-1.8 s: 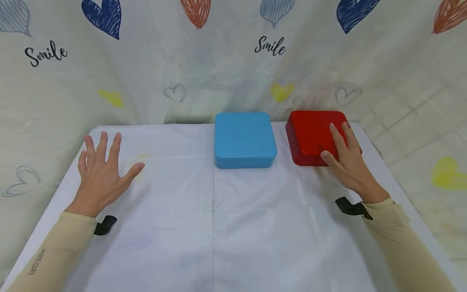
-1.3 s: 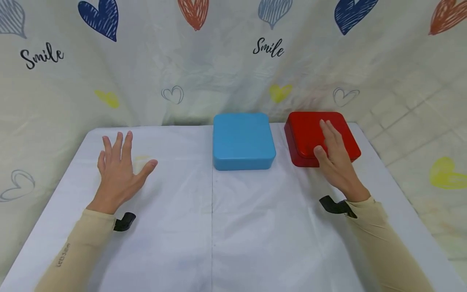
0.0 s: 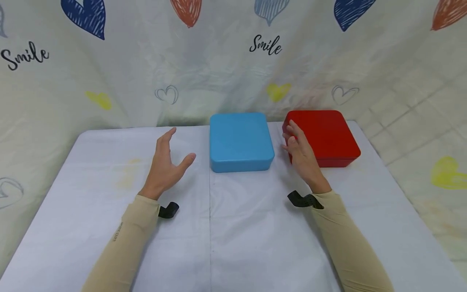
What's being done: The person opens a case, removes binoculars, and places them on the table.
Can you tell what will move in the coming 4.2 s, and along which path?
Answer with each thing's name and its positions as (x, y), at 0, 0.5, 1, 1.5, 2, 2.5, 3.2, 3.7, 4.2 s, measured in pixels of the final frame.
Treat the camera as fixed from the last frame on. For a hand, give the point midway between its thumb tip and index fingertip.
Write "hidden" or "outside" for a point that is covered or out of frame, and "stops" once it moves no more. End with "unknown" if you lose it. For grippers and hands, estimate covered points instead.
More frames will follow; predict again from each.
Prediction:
light blue tin case base: (242, 154) (242, 154) (242, 154) (242, 154) (240, 155) (241, 157) (241, 160) (242, 166) (242, 170)
light blue tin lid: (242, 137) (242, 137) (242, 137) (242, 137) (240, 137) (242, 139) (242, 142) (242, 147) (243, 151)
left hand: (189, 141) (198, 140) (204, 142) (212, 147) (216, 150) (220, 152) (221, 156) (220, 161) (220, 167)
right hand: (294, 129) (293, 130) (288, 133) (282, 139) (278, 143) (277, 147) (277, 152) (278, 157) (278, 163)

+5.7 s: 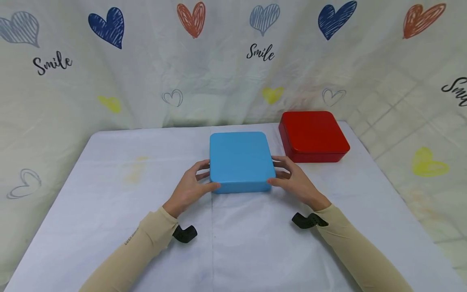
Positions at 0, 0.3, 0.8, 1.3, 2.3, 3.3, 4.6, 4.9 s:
light blue tin case base: (242, 174) (240, 176) (233, 178) (226, 179) (209, 182) (190, 184) (165, 195) (160, 198)
light blue tin lid: (242, 157) (240, 159) (233, 161) (225, 161) (209, 164) (188, 167) (163, 178) (159, 180)
left hand: (221, 172) (219, 174) (212, 176) (203, 177) (186, 180) (165, 185) (138, 196) (133, 199)
right hand: (276, 168) (274, 169) (267, 172) (259, 173) (244, 176) (222, 178) (198, 192) (194, 195)

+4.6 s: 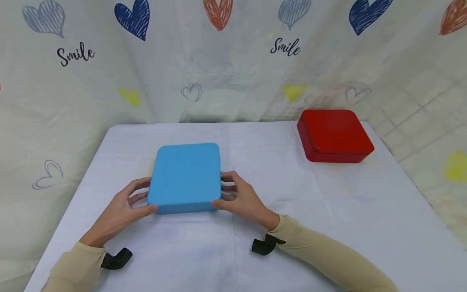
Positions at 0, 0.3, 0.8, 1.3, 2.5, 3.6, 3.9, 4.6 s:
light blue tin case base: (186, 191) (181, 194) (178, 198) (174, 201) stops
light blue tin lid: (186, 174) (181, 177) (178, 181) (174, 184) stops
left hand: (161, 192) (156, 195) (150, 198) (145, 202) (145, 173) (147, 179) stops
right hand: (221, 189) (217, 193) (213, 197) (210, 201) (213, 178) (213, 179) (213, 180) (215, 182)

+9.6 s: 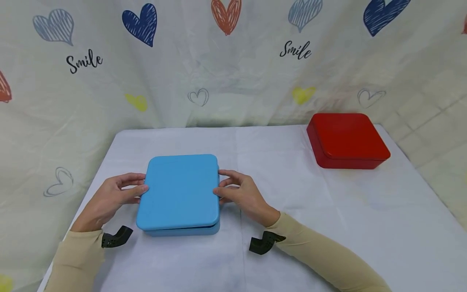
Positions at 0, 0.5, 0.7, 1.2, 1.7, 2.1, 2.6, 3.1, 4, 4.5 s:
light blue tin lid: (180, 191) (179, 182) (180, 179) (180, 172) (179, 163) (180, 158) (183, 151) (185, 143) (187, 135) (188, 135)
left hand: (152, 182) (152, 174) (152, 171) (152, 164) (152, 155) (153, 150) (157, 145) (159, 136) (163, 131) (165, 131)
right hand: (222, 181) (221, 174) (220, 171) (221, 163) (220, 154) (221, 149) (223, 144) (223, 137) (224, 129) (223, 129)

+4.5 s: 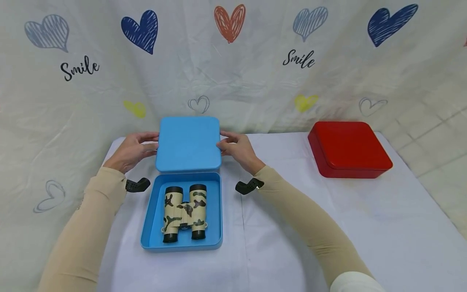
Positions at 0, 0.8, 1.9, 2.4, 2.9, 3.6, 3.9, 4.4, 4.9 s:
light blue tin lid: (189, 144) (192, 149) (193, 157) stops
left hand: (165, 139) (169, 146) (170, 157) (170, 159) (169, 158) (162, 166) (160, 174) (163, 186) (159, 195)
right hand: (225, 137) (226, 145) (226, 155) (228, 158) (228, 157) (228, 158) (225, 163) (216, 175) (204, 189)

